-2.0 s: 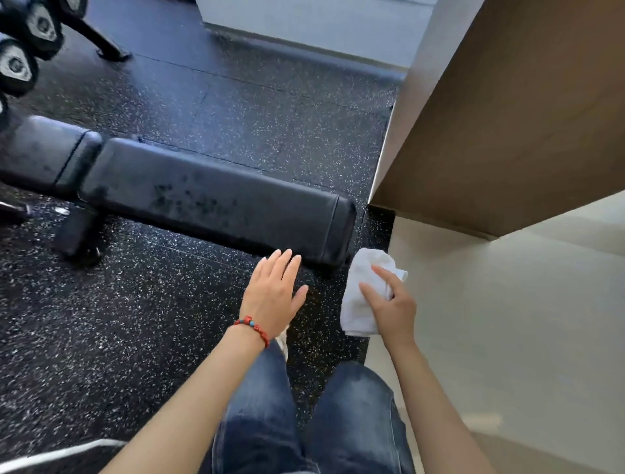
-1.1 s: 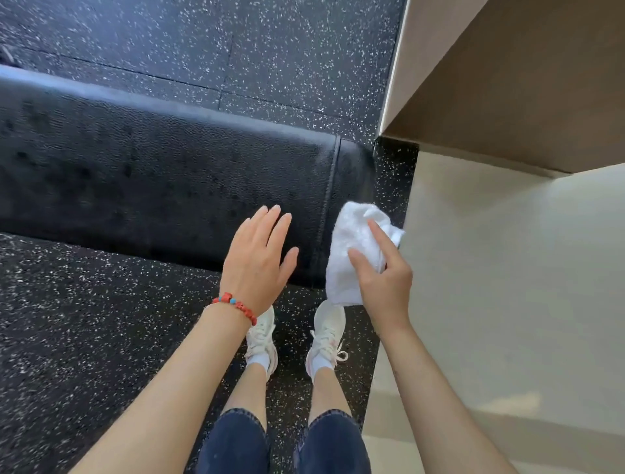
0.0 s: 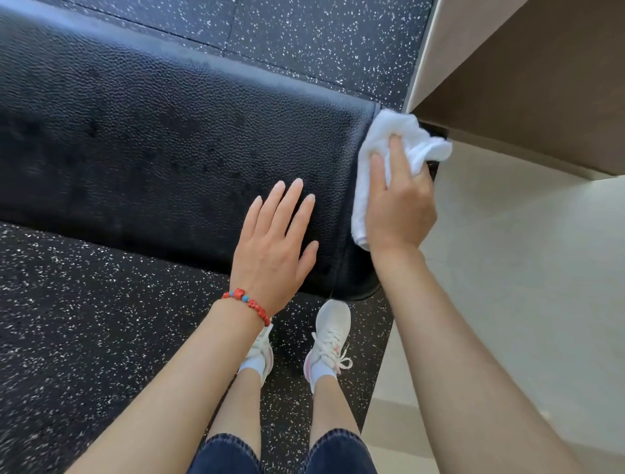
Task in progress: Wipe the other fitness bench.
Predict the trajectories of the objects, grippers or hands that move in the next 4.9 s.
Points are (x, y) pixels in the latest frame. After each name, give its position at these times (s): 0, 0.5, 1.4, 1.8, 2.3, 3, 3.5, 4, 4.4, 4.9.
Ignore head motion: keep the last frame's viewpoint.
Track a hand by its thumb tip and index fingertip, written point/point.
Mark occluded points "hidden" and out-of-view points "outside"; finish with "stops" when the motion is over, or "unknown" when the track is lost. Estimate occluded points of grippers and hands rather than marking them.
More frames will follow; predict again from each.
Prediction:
white cleaning cloth: (391, 168) (335, 200) (293, 137) (342, 158) (271, 148) (202, 85) (240, 109) (234, 168) (176, 194) (151, 210)
left hand: (311, 235)/(306, 195) (240, 219)/(226, 181) (185, 219)/(175, 181) (132, 167)/(125, 127) (94, 151)/(104, 112) (68, 139)/(75, 98) (68, 141)/(73, 98) (44, 149)/(46, 106) (5, 152)/(13, 108) outside
right hand: (374, 158)/(390, 142) (325, 186)/(336, 172) (278, 125)/(293, 114) (334, 146)/(351, 134) (262, 133)/(274, 125) (188, 59)/(210, 49) (226, 95)/(244, 81) (219, 151)/(241, 144) (162, 178)/(183, 170) (140, 195)/(162, 191)

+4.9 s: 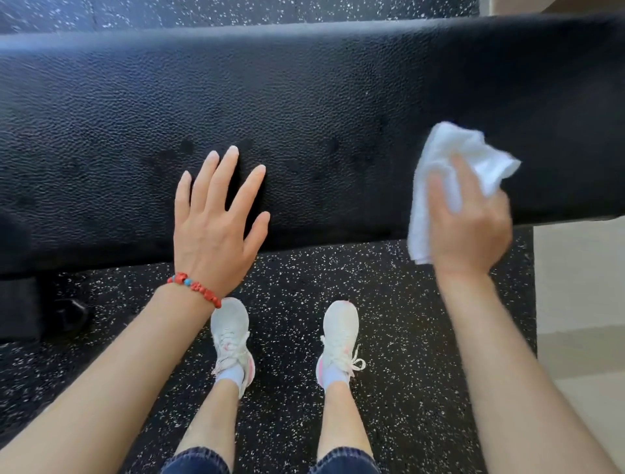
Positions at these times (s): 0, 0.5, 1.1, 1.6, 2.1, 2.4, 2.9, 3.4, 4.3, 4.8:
white cleaning cloth: (454, 184) (384, 170) (381, 123) (366, 78) (326, 59) (178, 64) (97, 70) (92, 121) (290, 162) (189, 193)
left hand: (260, 204)/(253, 165) (221, 194)/(212, 152) (171, 175)/(160, 131) (165, 168)/(157, 123) (106, 148)/(92, 106) (80, 143)/(71, 104) (36, 149)/(24, 104) (6, 160)/(1, 116) (21, 210)/(13, 166) outside
right hand: (443, 172)/(455, 163) (372, 161)/(383, 154) (365, 101)/(387, 85) (347, 53)/(371, 38) (307, 30)/(328, 23) (158, 43)/(177, 40) (71, 57)/(89, 40) (71, 100)/(99, 89) (270, 147)/(294, 130) (167, 179)/(190, 164)

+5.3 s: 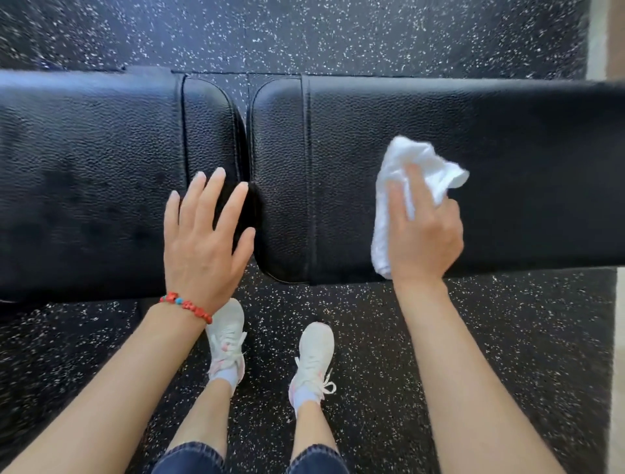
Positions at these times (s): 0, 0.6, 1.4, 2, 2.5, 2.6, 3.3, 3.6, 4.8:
white cleaning cloth: (412, 195) (336, 142) (246, 205) (204, 211) (142, 154) (138, 140) (53, 169) (39, 170) outside
left hand: (245, 221)/(236, 182) (222, 214)/(211, 174) (115, 226)/(103, 184) (59, 247)/(41, 209) (25, 252)/(0, 213) (22, 251)/outside (5, 260)/outside outside outside
right hand: (399, 180)/(410, 170) (317, 133)/(332, 121) (226, 190)/(240, 175) (186, 197)/(202, 182) (119, 141)/(130, 127) (117, 128)/(127, 117) (26, 159)/(48, 144) (1, 155)/(31, 142) outside

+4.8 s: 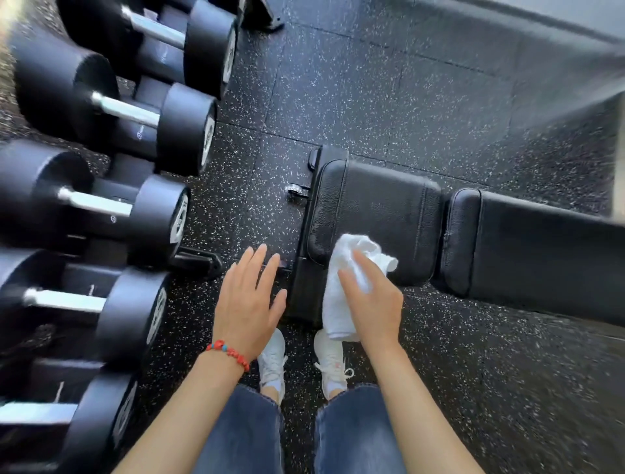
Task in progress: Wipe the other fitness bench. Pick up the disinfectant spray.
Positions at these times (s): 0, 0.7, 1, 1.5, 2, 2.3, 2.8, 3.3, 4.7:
white cleaning cloth: (352, 281) (351, 267) (297, 263) outside hidden hidden hidden hidden hidden
left hand: (281, 286)/(271, 260) (195, 342)/(178, 271) (43, 414)/(47, 304) outside unknown
right hand: (342, 265)/(351, 249) (321, 244)/(334, 193) (250, 230)/(266, 160) outside/(7, 403) unknown

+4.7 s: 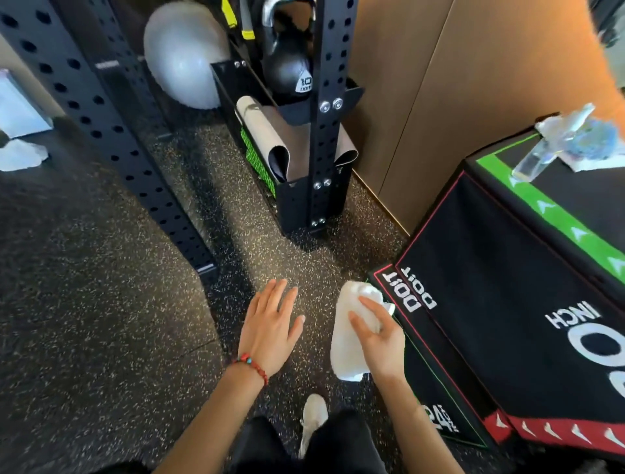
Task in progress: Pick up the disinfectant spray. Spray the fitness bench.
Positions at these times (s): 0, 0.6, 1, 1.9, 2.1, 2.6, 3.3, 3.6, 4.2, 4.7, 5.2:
white cleaning cloth: (355, 328) (426, 241) (482, 210) (570, 189) (575, 191) (571, 225) (409, 383) outside outside outside outside
small clear spray bottle: (547, 150) (547, 150) (547, 150) (550, 148) (549, 144) (546, 173) (455, 337) (328, 453) outside outside outside
left hand: (300, 311)/(292, 285) (386, 216)/(390, 196) (438, 184)/(448, 165) (567, 147)/(566, 133) (569, 137)/(566, 134) (590, 155)/(569, 174) (523, 376)/(455, 362) outside outside outside outside
right hand: (351, 313)/(357, 298) (428, 229)/(439, 220) (487, 202)/(506, 192) (576, 182)/(598, 171) (581, 185)/(605, 173) (583, 226)/(611, 221) (423, 401)/(438, 418) outside outside outside outside

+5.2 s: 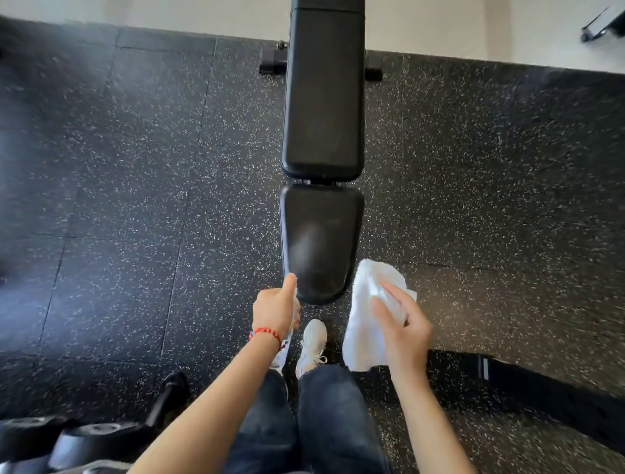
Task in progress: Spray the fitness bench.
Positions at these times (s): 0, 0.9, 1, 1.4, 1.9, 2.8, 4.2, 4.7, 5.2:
white cleaning cloth: (374, 313) (297, 186) (287, 178) (297, 154) (322, 90) outside outside outside outside
small clear spray bottle: (287, 327) (220, 175) (220, 158) (230, 131) (256, 73) outside outside outside outside
left hand: (292, 274)/(299, 311) (247, 134)/(229, 169) (245, 118)/(226, 154) (257, 93)/(246, 126) (280, 39)/(263, 68) outside outside outside outside
right hand: (372, 297)/(382, 285) (303, 175)/(312, 164) (293, 168)/(304, 157) (304, 143)/(317, 137) (328, 81)/(339, 70) outside outside outside outside

